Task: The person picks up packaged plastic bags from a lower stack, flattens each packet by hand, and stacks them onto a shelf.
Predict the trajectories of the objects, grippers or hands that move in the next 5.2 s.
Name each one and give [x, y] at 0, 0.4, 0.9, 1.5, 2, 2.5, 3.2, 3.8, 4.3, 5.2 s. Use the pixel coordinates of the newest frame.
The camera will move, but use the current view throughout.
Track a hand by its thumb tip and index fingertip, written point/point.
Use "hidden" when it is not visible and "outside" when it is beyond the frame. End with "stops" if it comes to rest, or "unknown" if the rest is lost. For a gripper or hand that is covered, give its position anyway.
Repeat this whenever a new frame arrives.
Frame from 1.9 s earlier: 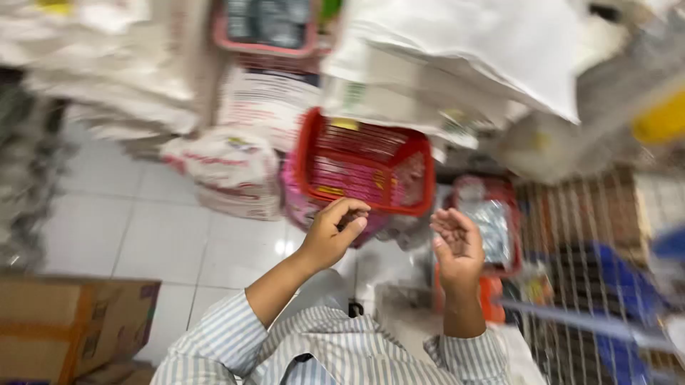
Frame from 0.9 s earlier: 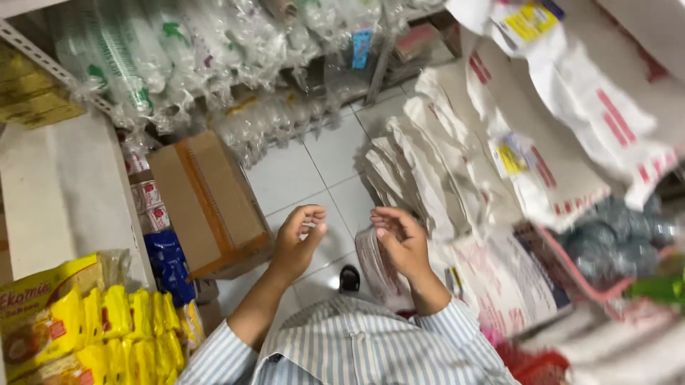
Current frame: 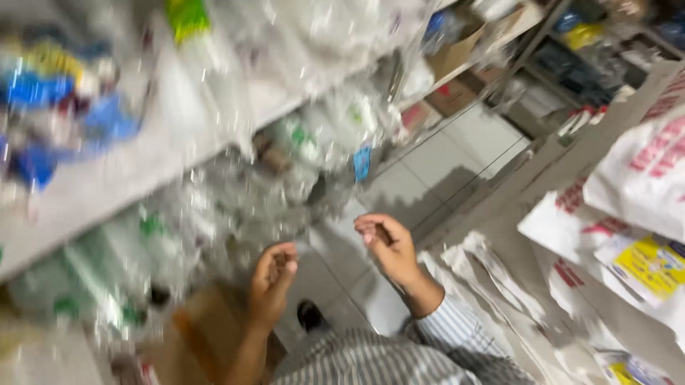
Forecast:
left hand: [292, 263]/[291, 247] [304, 195]/[311, 181] [340, 145]/[347, 145] [365, 121]/[370, 124] [410, 106]/[412, 109] [482, 35]/[482, 37] outside outside outside outside/[682, 104]
right hand: [365, 235]/[360, 219] [381, 166]/[379, 154] [412, 52]/[404, 48] [420, 42]/[411, 40] [453, 25]/[445, 25] outside outside outside outside [670, 86]/[672, 93]

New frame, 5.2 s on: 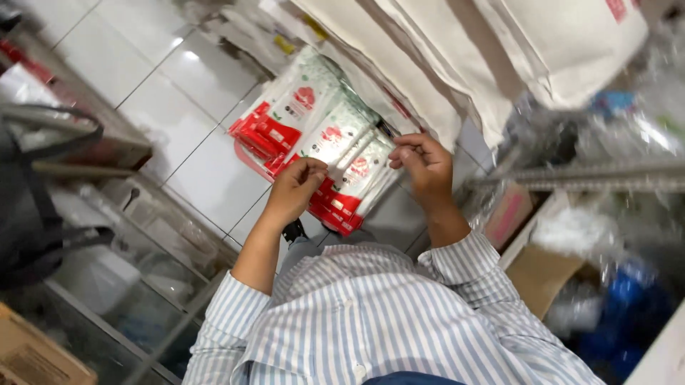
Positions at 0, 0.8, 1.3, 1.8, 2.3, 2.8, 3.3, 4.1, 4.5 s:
white and red TOMAT plastic bag packet: [326, 141] [331, 138] [357, 175] [496, 339] outside outside outside outside outside
left hand: [320, 175]/[324, 170] [331, 175]/[309, 143] [350, 188]/[350, 167] [486, 315]/[499, 317] [557, 363]/outside outside outside [637, 368]/outside outside
right hand: [403, 152]/[396, 142] [400, 236]/[400, 227] [429, 275]/[428, 264] [493, 363]/[501, 334] outside outside outside outside outside

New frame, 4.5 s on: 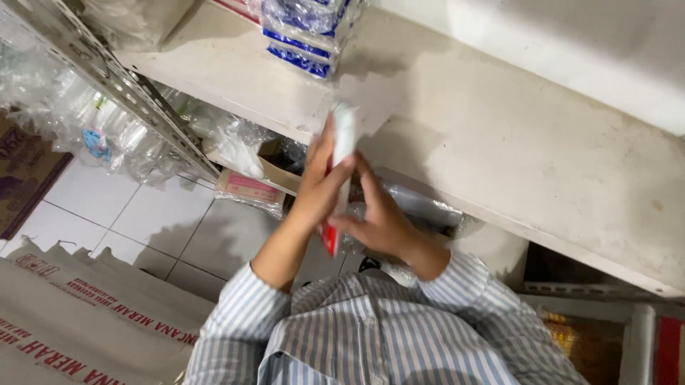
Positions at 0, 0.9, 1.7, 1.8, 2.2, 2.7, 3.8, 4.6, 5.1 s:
white and red TOMAT plastic bag packet: [339, 176] [374, 32] [368, 41] stops
left hand: [347, 156]/[335, 117] [335, 175]/[303, 133] [329, 192]/[322, 163] [331, 204]/[323, 179] [306, 298]/[294, 286] outside outside outside outside
right hand: [339, 208]/[357, 150] [355, 81]/[376, 30] [364, 192]/[351, 168] [362, 197]/[350, 178] [327, 256]/[315, 249] outside outside outside [261, 372]/[230, 368]

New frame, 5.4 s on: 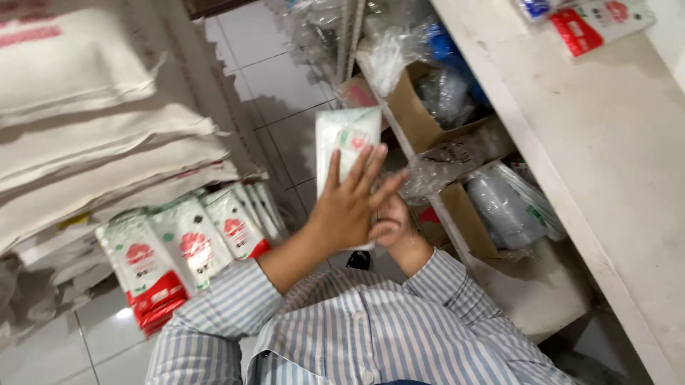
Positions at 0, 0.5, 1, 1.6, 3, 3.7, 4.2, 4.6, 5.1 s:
white and red TOMAT plastic bag packet: [348, 174] [449, 171] [505, 135] [596, 31] [586, 32] stops
white and red TOMAT plastic bag packet: [238, 229] [238, 229] [238, 229] [238, 229] [238, 229] [238, 229] [238, 235] [234, 244] [162, 279]
left hand: [402, 225]/[401, 166] [462, 205]/[451, 142] [497, 116]/[509, 109] [511, 50]/[521, 42] [414, 164]/[411, 177] [289, 285]/[283, 293] [215, 311]/[216, 312] [214, 270]/[234, 267] [140, 257]/[209, 229]
right hand: [391, 178]/[366, 163] [488, 193]/[450, 159] [524, 158]/[535, 132] [611, 33]/[613, 28] [458, 176]/[450, 177] [282, 232]/[279, 227] [257, 253]/[265, 240] [265, 258]/[263, 241] [207, 337]/[173, 306]

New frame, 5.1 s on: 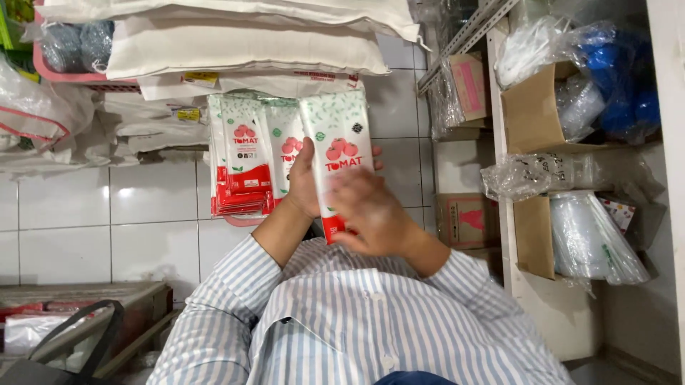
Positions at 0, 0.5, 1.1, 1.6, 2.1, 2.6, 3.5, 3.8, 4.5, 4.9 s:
white and red TOMAT plastic bag packet: [341, 166] [357, 170] [414, 138] [423, 166] [528, 174] [611, 196] outside outside outside outside
left hand: [301, 138]/[367, 140] [321, 136]/[370, 146] [446, 212]/[440, 146] [461, 167]/[456, 91] [510, 157]/[501, 108] [614, 202]/[624, 184] outside outside outside outside
right hand: [332, 237]/[328, 196] [334, 229]/[328, 178] [442, 152]/[380, 127] [467, 170]/[428, 138] [571, 186]/[518, 153] [628, 219]/[655, 197] outside outside outside outside

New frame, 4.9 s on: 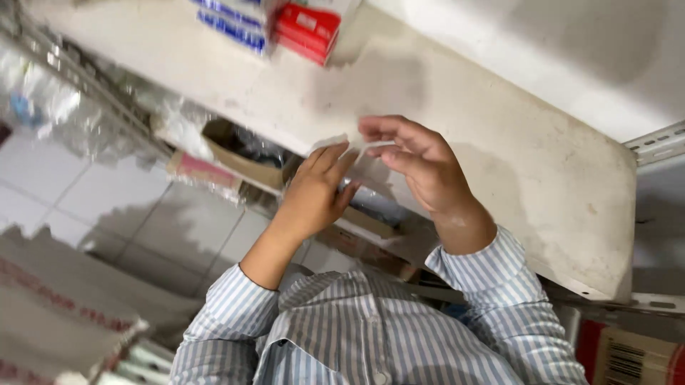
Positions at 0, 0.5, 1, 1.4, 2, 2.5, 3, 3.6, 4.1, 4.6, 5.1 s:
white and red TOMAT plastic bag packet: outside outside outside outside outside outside [230, 368] [216, 364] [208, 372] [252, 346] [308, 244]
left hand: [354, 186]/[351, 153] [282, 314]/[276, 305] outside outside outside outside [169, 373]/[224, 317] [172, 358]/[205, 302] outside/[294, 350] outside/[308, 320] [317, 271]/[305, 244]
right hand: [386, 156]/[367, 123] [315, 256]/[306, 252] outside outside outside outside outside outside/[199, 316] [286, 358]/[223, 320] [317, 324]/[265, 301] [313, 240]/[319, 194]

